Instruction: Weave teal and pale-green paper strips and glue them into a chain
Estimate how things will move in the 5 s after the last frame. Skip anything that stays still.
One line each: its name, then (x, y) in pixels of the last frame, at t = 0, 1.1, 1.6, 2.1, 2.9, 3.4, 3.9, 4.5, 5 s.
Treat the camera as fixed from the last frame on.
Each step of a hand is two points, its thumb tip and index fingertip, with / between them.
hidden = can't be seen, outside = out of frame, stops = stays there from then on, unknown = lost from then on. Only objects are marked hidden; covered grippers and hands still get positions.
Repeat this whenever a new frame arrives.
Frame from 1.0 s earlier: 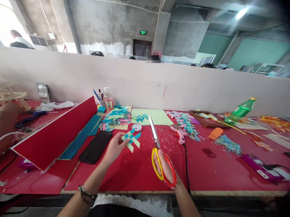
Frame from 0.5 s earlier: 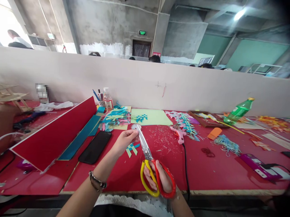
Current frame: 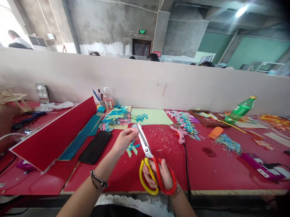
scissors with red and yellow handles: (150, 158) (163, 147) (165, 147) (166, 150) (168, 155) (162, 150) (160, 146) (156, 146) (151, 141)
teal and pale-green woven paper piece: (132, 148) (132, 148) (132, 148) (132, 148) (133, 148) (129, 137) (130, 144) stops
left hand: (138, 132)/(138, 132) (136, 144)/(138, 144) (137, 144)/(138, 146) (135, 144)/(139, 144) (136, 143)/(135, 145) (129, 132)/(128, 136) (130, 135)/(129, 136) (126, 123)/(125, 124) (136, 140)/(134, 142)
right hand: (163, 159)/(149, 174) (171, 151)/(158, 159) (172, 151)/(159, 158) unknown

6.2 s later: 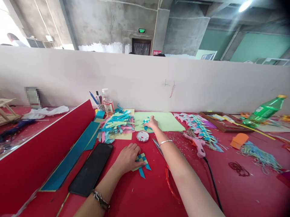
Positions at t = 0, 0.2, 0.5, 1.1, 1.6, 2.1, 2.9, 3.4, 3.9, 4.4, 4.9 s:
scissors with red and yellow handles: (166, 163) (166, 163) (166, 163) (172, 163) (173, 141) (154, 122) stops
pink hot glue gun: (197, 143) (197, 143) (197, 143) (197, 143) (197, 143) (197, 143) (198, 142) (193, 141) (187, 141) (179, 140) (181, 145)
teal and pale-green woven paper piece: (141, 162) (141, 161) (141, 161) (129, 139) (132, 141) (141, 149) (140, 143) (142, 145) (143, 146) (149, 154) (153, 158)
teal and pale-green woven paper piece: (148, 122) (150, 120) (155, 115) (158, 172) stops
short teal and pale-green woven paper chain: (145, 124) (148, 121) (153, 113) (152, 168) stops
left hand: (146, 163)/(139, 155) (145, 163)/(141, 154) (144, 161)/(140, 154) (125, 137)/(123, 130) (129, 139)/(126, 129) (137, 144)/(132, 131) (135, 141)/(135, 139) (140, 145)/(137, 143) (139, 145)/(139, 145) (144, 150)/(145, 152) (146, 153)/(148, 154)

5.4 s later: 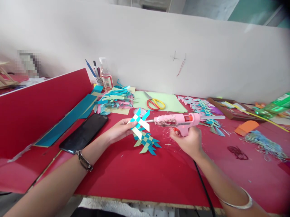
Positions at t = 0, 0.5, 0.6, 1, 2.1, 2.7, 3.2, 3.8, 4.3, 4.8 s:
pink hot glue gun: (180, 121) (180, 121) (181, 120) (183, 119) (186, 117) (178, 118) (176, 118) (177, 118) (180, 117) (177, 118)
left hand: (138, 123)/(141, 126) (138, 124)/(141, 126) (138, 124)/(141, 126) (138, 124)/(141, 126) (138, 122)/(140, 125) (139, 122)/(139, 124) (139, 122)/(139, 122) (137, 120)/(136, 121) (137, 120)/(135, 122) (140, 122)/(137, 122)
right hand: (171, 129)/(178, 136) (171, 129)/(178, 136) (172, 128)/(178, 136) (173, 127)/(180, 134) (175, 125)/(182, 131) (171, 130)/(179, 132) (170, 129)/(178, 132) (171, 129)/(178, 131) (173, 128)/(180, 130) (172, 129)/(180, 131)

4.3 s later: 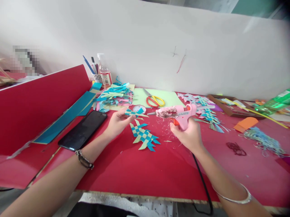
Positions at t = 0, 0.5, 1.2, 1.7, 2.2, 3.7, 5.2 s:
teal and pale-green woven paper piece: (135, 113) (136, 114) (137, 115) (137, 115) (136, 114) (137, 116) (139, 120)
left hand: (136, 117)/(134, 118) (139, 118)/(136, 118) (139, 120)/(136, 121) (139, 120)/(136, 121) (138, 119)/(137, 119) (139, 120)/(136, 122) (141, 121)/(140, 125)

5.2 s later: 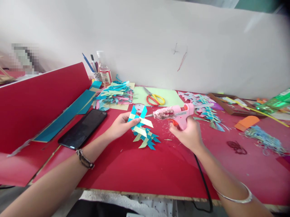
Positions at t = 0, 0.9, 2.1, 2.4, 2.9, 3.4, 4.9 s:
teal and pale-green woven paper piece: (139, 119) (139, 121) (139, 121) (139, 121) (138, 121) (138, 121) (134, 114)
left hand: (141, 120)/(140, 123) (141, 120)/(140, 124) (142, 121)/(140, 125) (142, 121)/(139, 125) (141, 120)/(139, 125) (141, 120)/(139, 125) (137, 114)/(134, 119)

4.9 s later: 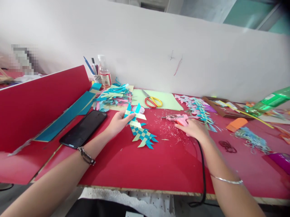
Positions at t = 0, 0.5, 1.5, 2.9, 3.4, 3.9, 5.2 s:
teal and pale-green woven paper piece: (134, 115) (133, 113) (133, 110) (137, 117) (140, 123) stops
teal and pale-green woven paper piece: (145, 137) (147, 136) (151, 132) (161, 124) (158, 125) stops
left hand: (136, 115)/(134, 119) (136, 114)/(130, 120) (134, 114)/(133, 115) (139, 120)/(138, 121) (144, 126)/(143, 128) (144, 126)/(141, 129) (145, 128)/(143, 132)

